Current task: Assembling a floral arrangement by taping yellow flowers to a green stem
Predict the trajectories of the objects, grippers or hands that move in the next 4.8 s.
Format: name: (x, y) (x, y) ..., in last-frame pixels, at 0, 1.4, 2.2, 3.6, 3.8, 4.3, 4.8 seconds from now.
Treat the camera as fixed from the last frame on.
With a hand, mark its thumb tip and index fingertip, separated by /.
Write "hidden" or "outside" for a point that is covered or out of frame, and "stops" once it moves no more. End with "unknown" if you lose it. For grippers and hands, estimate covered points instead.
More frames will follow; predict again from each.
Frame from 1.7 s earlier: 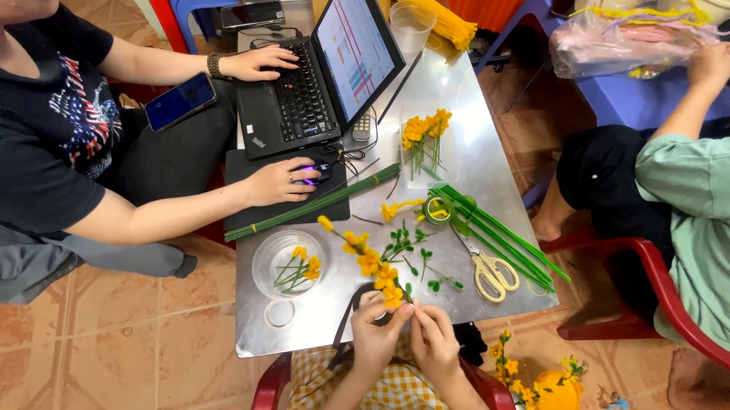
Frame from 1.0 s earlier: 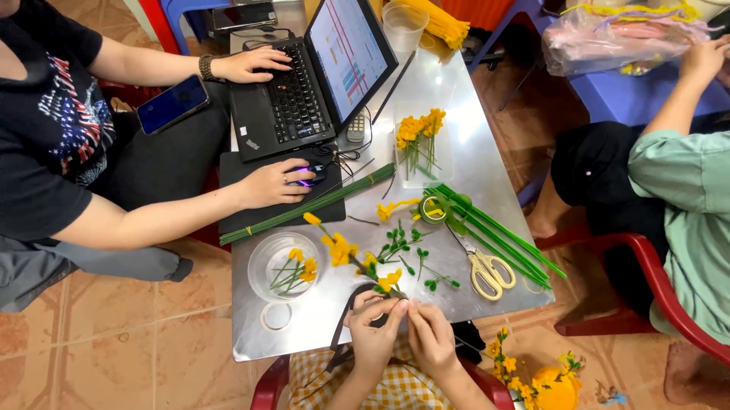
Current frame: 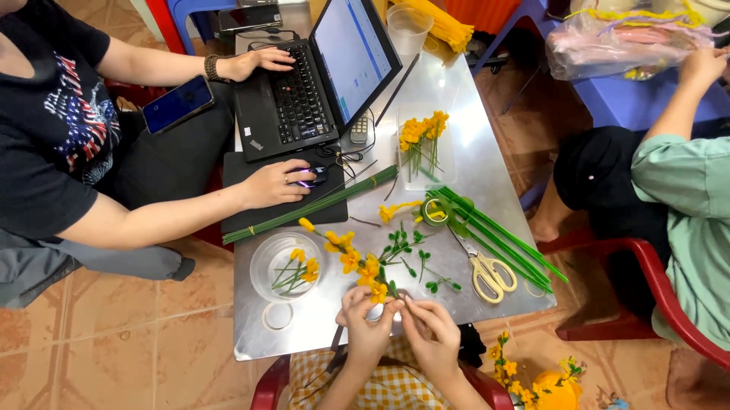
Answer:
yellow blossom branch: (356, 262) (341, 278) (347, 262) (430, 248) (418, 261) (447, 238) (420, 243)
brown floral tape strip: (338, 338) (339, 334) hidden (336, 329) (334, 332) (348, 332) (377, 323)
left hand: (399, 302)/(396, 302) (400, 317)/(400, 316) (387, 307)/(389, 305) (335, 361)/(357, 336) (334, 348)/(348, 333) (368, 364)/(376, 351) (369, 324)/(374, 318)
right hand: (403, 315)/(404, 300) (407, 329)/(406, 313) (393, 321)/(394, 305) (443, 321)/(438, 311) (451, 328)/(455, 322) (447, 316)/(447, 307) (434, 313)/(433, 306)

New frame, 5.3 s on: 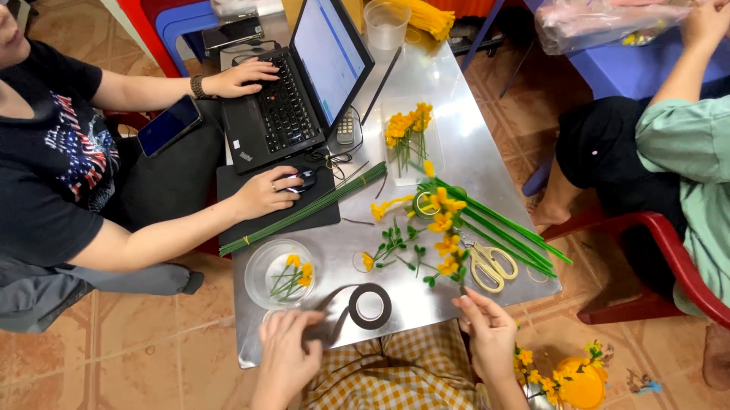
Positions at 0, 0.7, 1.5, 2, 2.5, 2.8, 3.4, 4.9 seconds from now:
yellow blossom branch: (446, 231) (368, 269) (312, 299) (311, 299) (322, 280) (316, 279) (351, 254) (329, 258)
brown floral tape strip: (319, 328) (282, 343) (309, 345) (308, 343) (302, 343) (310, 341) (317, 334) (311, 342)
left hand: (312, 345)/(324, 321) (341, 324)/(342, 319) (377, 342)/(376, 340) (374, 334)/(379, 334) (374, 327)/(377, 332) (370, 321)/(370, 318) (379, 312)/(381, 312) (377, 309)/(378, 308)
right hand: (463, 302)/(463, 289) (414, 330)/(407, 319) (384, 347)/(378, 331) (382, 342)/(375, 329) (381, 333)/(374, 330) (377, 328)/(371, 315) (388, 319)/(382, 311) (380, 313)/(376, 306)

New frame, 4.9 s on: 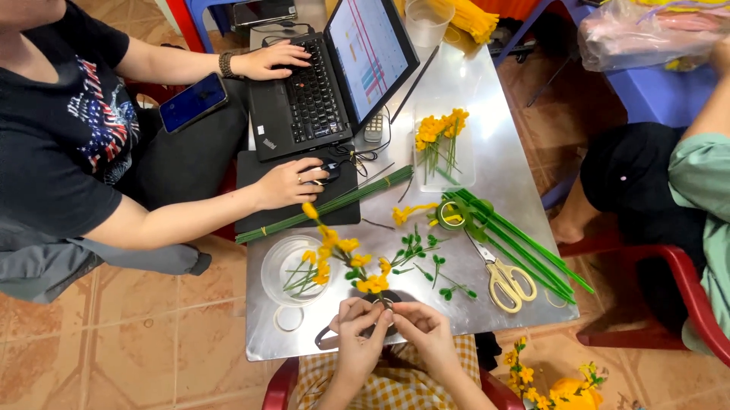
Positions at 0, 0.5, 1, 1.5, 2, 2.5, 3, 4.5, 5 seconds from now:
yellow blossom branch: (347, 256) (372, 257) (425, 251) (438, 253) (453, 250) (451, 239) (418, 246) (423, 245) (447, 241)
brown floral tape strip: (321, 339) (332, 341) (418, 324) (418, 340) (425, 328) (420, 326) hidden (420, 331) (412, 346)
small green leaf sprig: (438, 265) (438, 265) hidden hidden hidden (418, 300) (423, 307) (401, 303) (369, 266)
left hand: (390, 313)/(391, 312) (404, 322)/(408, 327) (411, 292)/(418, 279) (416, 284)/(428, 280) (425, 266)/(433, 249) (424, 308)/(425, 303) (426, 318)/(418, 314) (408, 304)/(410, 305) (363, 277)/(365, 269)
right hand: (393, 318)/(389, 310) (411, 327)/(408, 318) (437, 324)/(437, 315) (448, 328)/(449, 319) (456, 321)/(456, 314) (450, 316)/(448, 307) (434, 327)/(429, 316) (440, 325)/(431, 319) (455, 322)/(449, 319)

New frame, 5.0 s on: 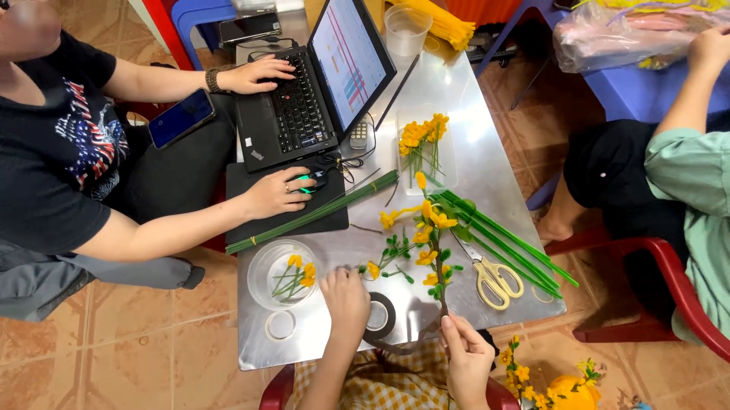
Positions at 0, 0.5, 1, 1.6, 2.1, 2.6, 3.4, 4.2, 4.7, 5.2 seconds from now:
yellow blossom branch: (435, 243) (430, 244) (417, 252) (389, 260) (434, 248) (421, 250) (440, 247) (407, 252) (402, 255) (402, 262)
small yellow flower on wire: (307, 280) (307, 280) (308, 281) (400, 319) (347, 282) (305, 271) (306, 281) stops
small yellow flower on wire: (373, 270) (373, 270) (373, 270) (373, 270) (373, 270) (373, 270) (350, 263) (419, 315) (392, 313) (401, 322)
left hand: (356, 282)/(357, 275) (292, 267)/(292, 270) (295, 270)/(295, 265) (402, 325)/(400, 324) (344, 296)/(344, 292) (351, 285)/(343, 267) (360, 277)/(367, 262) (418, 332)/(394, 316) (402, 329)/(403, 339) (411, 329)/(406, 339)
right hand: (446, 322)/(440, 319) (443, 323)/(439, 333) (427, 331)/(432, 319) (413, 343)/(411, 334) (444, 328)/(443, 318) (437, 334)/(437, 324) (449, 331)/(450, 320) (429, 341)/(429, 331) (419, 338)/(418, 327) (419, 344)/(420, 334)

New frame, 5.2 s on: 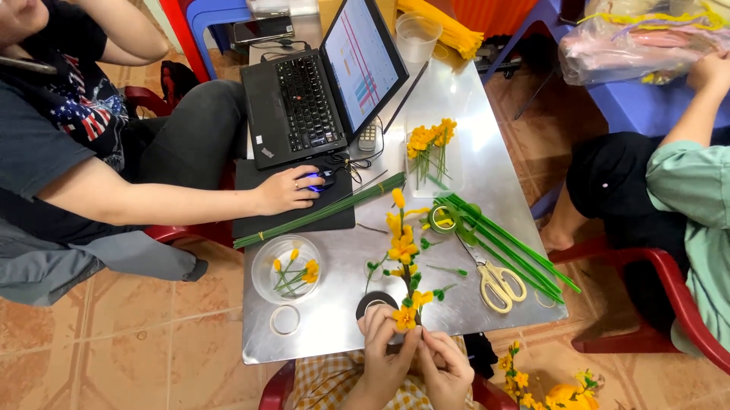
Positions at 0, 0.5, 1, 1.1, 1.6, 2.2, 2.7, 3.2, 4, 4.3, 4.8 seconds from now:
yellow blossom branch: (405, 260) (389, 261) (386, 270) (377, 264) (333, 282) (364, 252) (348, 253) (360, 251) (364, 260) (377, 249) (427, 248)
brown floral tape strip: hidden (385, 337) (385, 338) (381, 336) (373, 337) (374, 329) (371, 324) (373, 324) hidden hidden (408, 321)
small yellow flower on wire: (404, 319) (395, 310) (402, 306) (393, 306) (382, 303) (376, 292) (366, 288) (376, 286) (400, 303) (403, 295) (444, 292)
left hand: (414, 326)/(408, 335) (415, 329)/(408, 337) (401, 328)/(401, 328) (398, 329)/(398, 331) (394, 322)/(392, 328) (392, 315)/(394, 318) (382, 308)/(390, 303) (394, 307)/(395, 307) (380, 314)/(392, 324) (394, 311)/(399, 317) (365, 249)/(374, 235)
right hand: (420, 342)/(421, 332) (417, 338)/(417, 328) (404, 338)/(400, 325) (399, 340)/(399, 335) (399, 334)/(401, 319) (397, 325)/(398, 314) (394, 319)/(393, 299) (400, 320)/(399, 308) (401, 326)/(400, 320) (405, 322)/(404, 313) (438, 318)/(436, 312)

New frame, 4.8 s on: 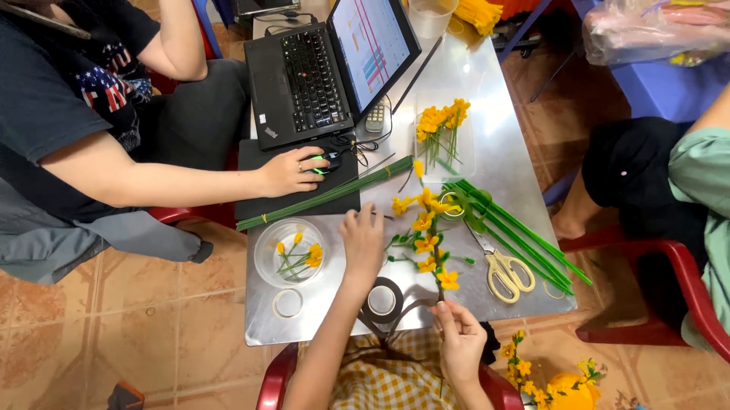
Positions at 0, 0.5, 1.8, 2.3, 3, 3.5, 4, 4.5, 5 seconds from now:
yellow blossom branch: (432, 235) (442, 231) (417, 239) (394, 240) (360, 234) (363, 225) (375, 217) (376, 222) (368, 223)
brown floral tape strip: (411, 307) (416, 307) (403, 312) (393, 314) (395, 304) (396, 300) stops
small yellow flower on wire: (448, 280) (457, 279) (445, 291) (423, 282) (376, 270) (375, 254) (386, 243) (388, 264) (380, 259)
short brown twig: (384, 216) (383, 212) (423, 300) (413, 295) (388, 268) hidden hidden hidden hidden
left hand: (369, 234)/(379, 220) (371, 222)/(377, 211) (432, 303)/(425, 305) (419, 302)/(420, 299) (400, 286)/(401, 287) (394, 280)/(399, 283) (406, 273)/(405, 273) (401, 279)/(406, 281) (402, 281)/(407, 282)
right hand: (442, 306)/(440, 300) (450, 304)/(446, 301) (434, 321)/(435, 310) (423, 310)/(427, 299) (405, 293)/(402, 287) (401, 291)/(398, 279) (407, 284)/(407, 276) (404, 294)/(403, 283) (406, 290)/(407, 278)

